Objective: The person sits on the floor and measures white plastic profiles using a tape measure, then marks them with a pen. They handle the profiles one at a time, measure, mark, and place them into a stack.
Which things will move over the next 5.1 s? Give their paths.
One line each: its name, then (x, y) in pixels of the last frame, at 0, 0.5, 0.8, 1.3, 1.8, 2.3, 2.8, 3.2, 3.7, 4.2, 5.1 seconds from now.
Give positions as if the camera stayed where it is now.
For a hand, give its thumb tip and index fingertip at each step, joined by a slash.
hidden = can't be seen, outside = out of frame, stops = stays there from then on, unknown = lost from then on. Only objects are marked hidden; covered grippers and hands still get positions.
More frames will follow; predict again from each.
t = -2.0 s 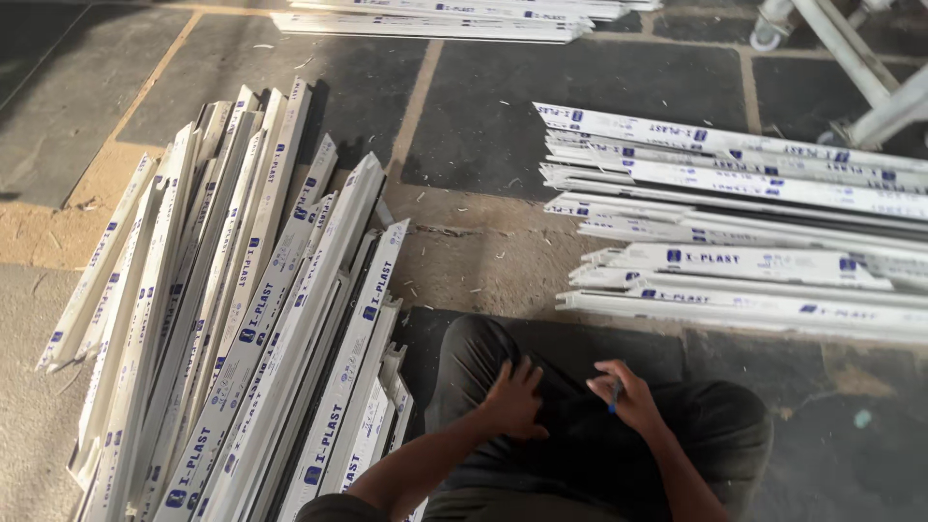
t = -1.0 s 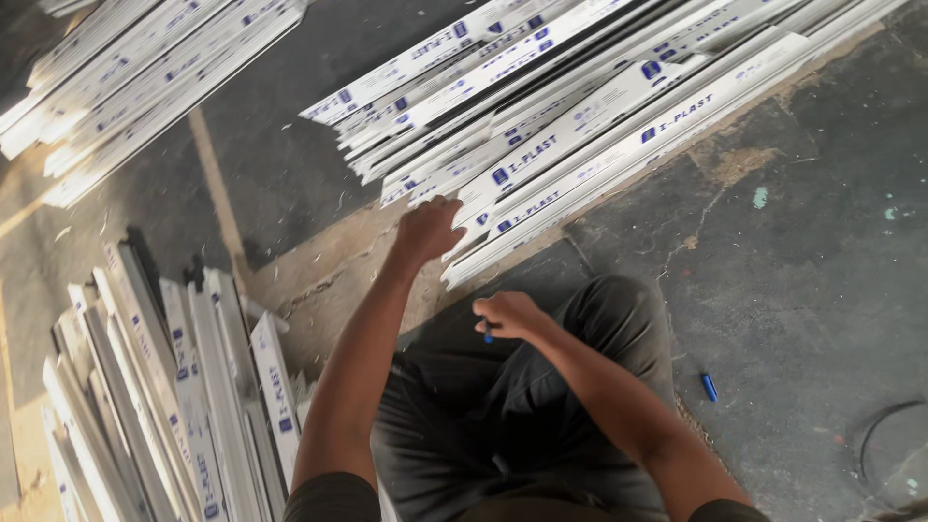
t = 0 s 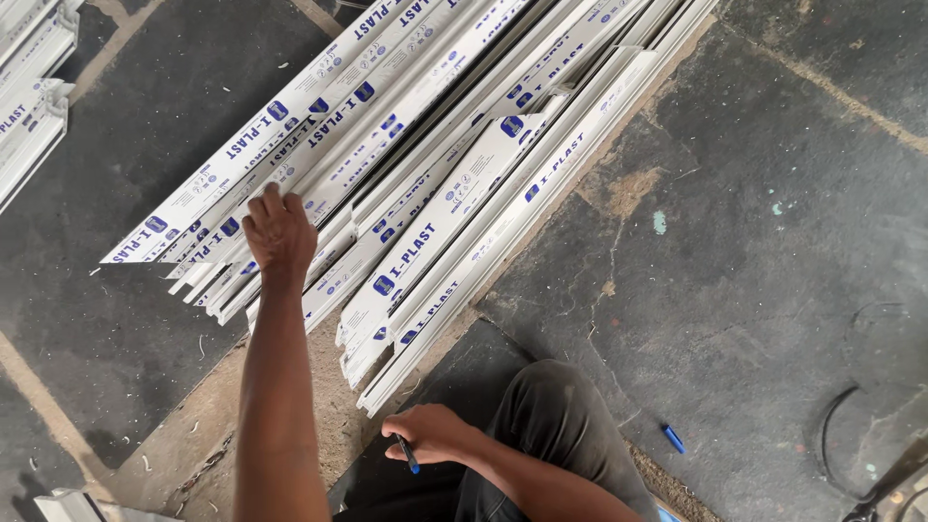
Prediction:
blue and black pen: (407, 452) (410, 444) (410, 444) (405, 446) (407, 450) (412, 452) (409, 456) (410, 458) (416, 456) (425, 462) (422, 462)
long white plastic profile: (413, 101) (475, 136) (477, 130) (443, 119) (419, 145) stops
short white plastic profile: (442, 215) (442, 215) (442, 215) (442, 215) (442, 215) (442, 215) (439, 209) (446, 216) (447, 213) (304, 118) (287, 141)
left hand: (300, 205)/(285, 187) (374, 273)/(360, 237) (388, 271)/(371, 248) (358, 253)/(329, 237) (413, 353)/(403, 335) (423, 331)/(397, 307) (446, 300)/(413, 247) (438, 263)/(399, 224) (432, 256)/(404, 222) (274, 185)/(267, 142) (475, 292)/(454, 243)
right hand: (381, 461)/(382, 435) (385, 454)/(388, 427) (385, 453)/(387, 426) (381, 458)/(385, 431) (390, 460)/(391, 436) (407, 464)/(406, 445) (404, 467)/(398, 447) (404, 470)/(398, 448) (408, 468)/(407, 448) (413, 471)/(410, 450) (418, 469)/(407, 446)

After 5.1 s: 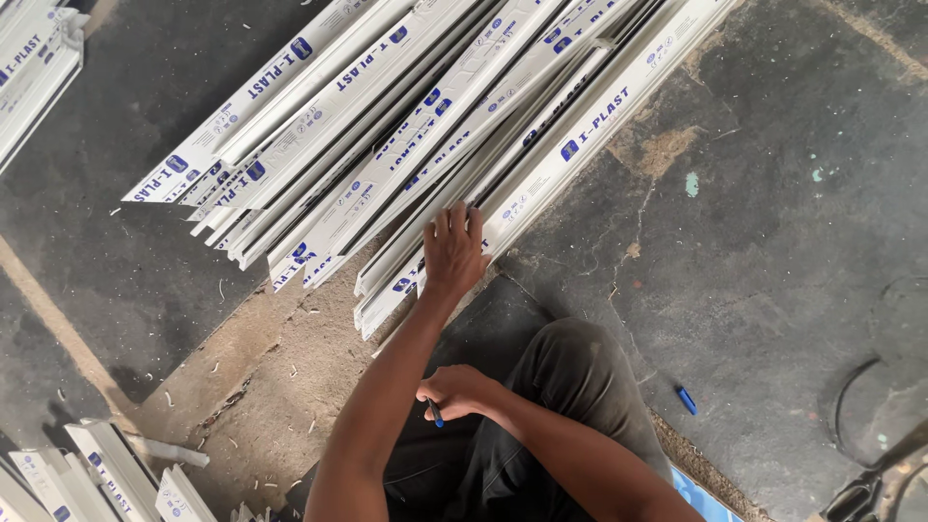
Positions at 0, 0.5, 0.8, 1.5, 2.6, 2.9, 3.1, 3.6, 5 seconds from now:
bunch of white plastic profiles: (570, 148) (567, 148) (565, 147) (442, 108) (390, 83) stops
left hand: (495, 248)/(478, 196) (483, 251)/(471, 213) (483, 254)/(466, 220) (350, 253)/(333, 212) (340, 188)/(334, 164) (400, 224)/(406, 213) (452, 303)/(440, 268) (459, 304)/(437, 277) (473, 310)/(445, 284)

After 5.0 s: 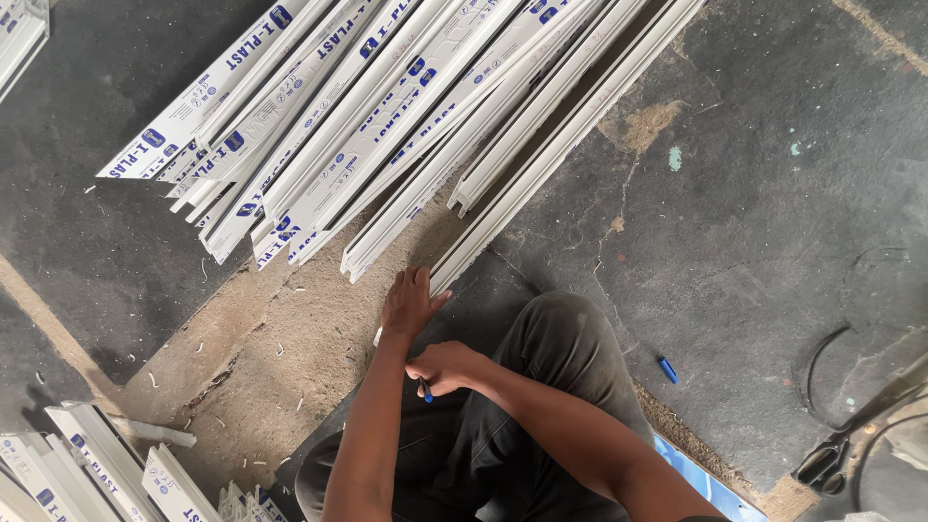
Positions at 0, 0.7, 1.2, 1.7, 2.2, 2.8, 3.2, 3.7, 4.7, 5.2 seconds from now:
long white profile with black seal: (478, 80) (478, 80) (482, 81) (468, 110) (466, 109) (475, 107) (503, 112) (544, 155) (531, 141) (530, 148)
left hand: (460, 287)/(432, 262) (461, 288)/(432, 254) (393, 244)/(368, 211) (403, 252)/(379, 224) (378, 221)/(344, 194) (370, 235)/(328, 221) (387, 272)/(356, 251) (423, 317)/(394, 288) (424, 274)/(399, 257) (422, 276)/(399, 265)

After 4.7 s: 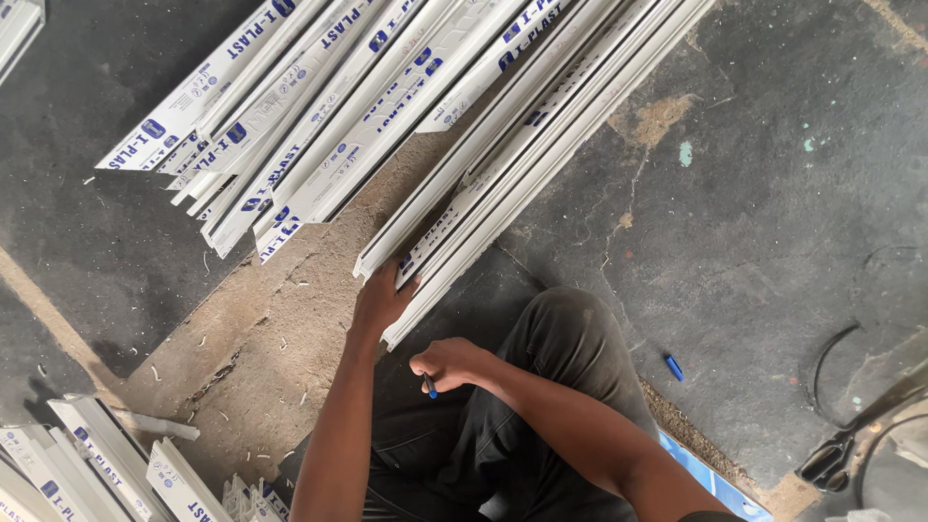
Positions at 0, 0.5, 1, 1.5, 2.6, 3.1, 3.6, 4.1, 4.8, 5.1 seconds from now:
blue and black pen: (431, 386) (429, 387) (431, 386) (433, 385) (432, 384) (431, 384) (431, 380) (507, 245) (633, 68) outside
long white profile with black seal: (539, 133) (537, 141) (542, 134) (525, 127) (523, 128) (520, 132) (526, 126) (509, 178) (532, 160) outside
left hand: (429, 268)/(403, 250) (426, 270)/(402, 258) (427, 295)/(399, 260) (400, 272)/(388, 264) (400, 241)/(376, 255) (396, 244)/(365, 258) (389, 249)/(374, 260) (307, 376)/(292, 393) (404, 465)/(401, 459) (617, 477)/(604, 427)
right hand: (426, 394)/(423, 376) (426, 392)/(424, 377) (429, 391)/(423, 376) (429, 392)/(424, 377) (427, 393)/(422, 375) (427, 392)/(422, 374) (427, 388)/(422, 372) (510, 246)/(502, 233) (531, 129)/(540, 96) outside

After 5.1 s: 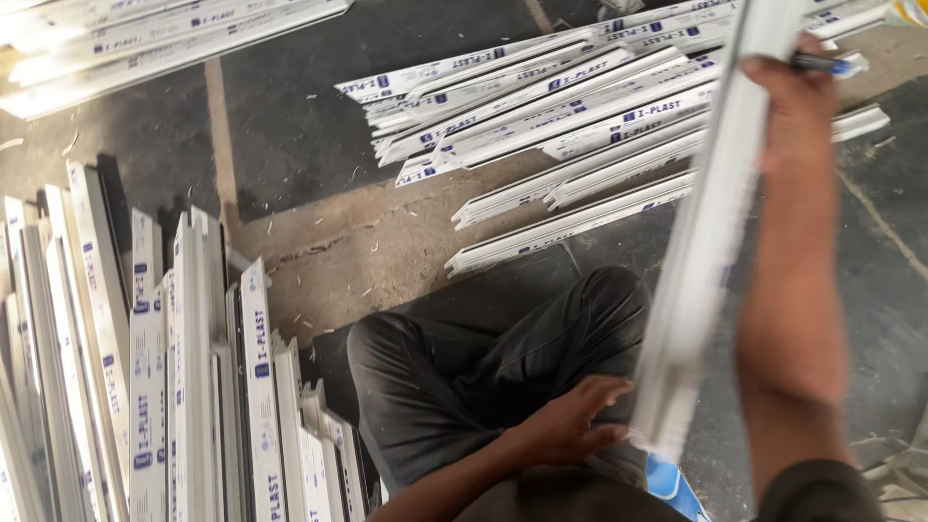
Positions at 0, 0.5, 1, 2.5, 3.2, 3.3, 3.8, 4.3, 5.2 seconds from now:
blue and black pen: (815, 64) (601, 344) (609, 377) (752, 503) (643, 386) (692, 357) (677, 333) (690, 333) (676, 341)
blue and white tape measure: hidden hidden hidden (716, 471) (591, 382) (625, 362) (616, 345) (625, 350) (617, 355)
long white profile with black seal: (742, 109) (515, 293) (572, 369) (555, 367) stops
left hand: (613, 428)/(616, 384) (459, 364)/(448, 352) (500, 399)/(474, 373) (592, 442)/(594, 430) (375, 401)/(376, 383) (255, 399)/(250, 378) (220, 386)/(219, 381) stops
right hand: (750, 71)/(770, 47) (587, 350)/(579, 310) (598, 384)/(585, 351) (704, 492)/(712, 443) (616, 399)/(591, 351) (654, 371)/(629, 327) (661, 352)/(642, 318) (674, 352)/(657, 320) (663, 360)/(643, 328)

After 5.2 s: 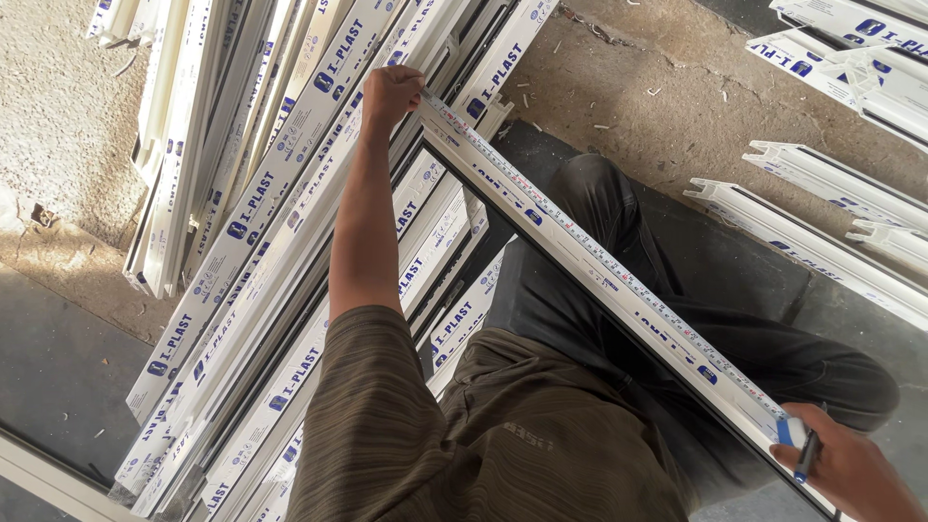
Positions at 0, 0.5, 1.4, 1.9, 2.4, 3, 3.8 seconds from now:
blue and black pen: (808, 454) (804, 446) (816, 458) (824, 465) (805, 456) (776, 429) (773, 431)
blue and white tape measure: (790, 432) (786, 428) (801, 437) (809, 441) (797, 435) (772, 415) (769, 415)
long white profile with black seal: (696, 362) (696, 362) (696, 362) (696, 362) (699, 362) (665, 332) (665, 329)
left hand: (426, 72)/(427, 70) (428, 70)/(428, 67) (429, 72)/(428, 78) (661, 343)/(705, 293) (681, 382)/(700, 332) (649, 348)/(662, 300) (651, 295)/(637, 281)
right hand: (775, 451)/(787, 412) (771, 449)/(786, 414) (786, 456)/(802, 418) (795, 460)/(810, 422) (776, 449)/(798, 415) (753, 430)/(767, 399) (751, 430)/(768, 399)

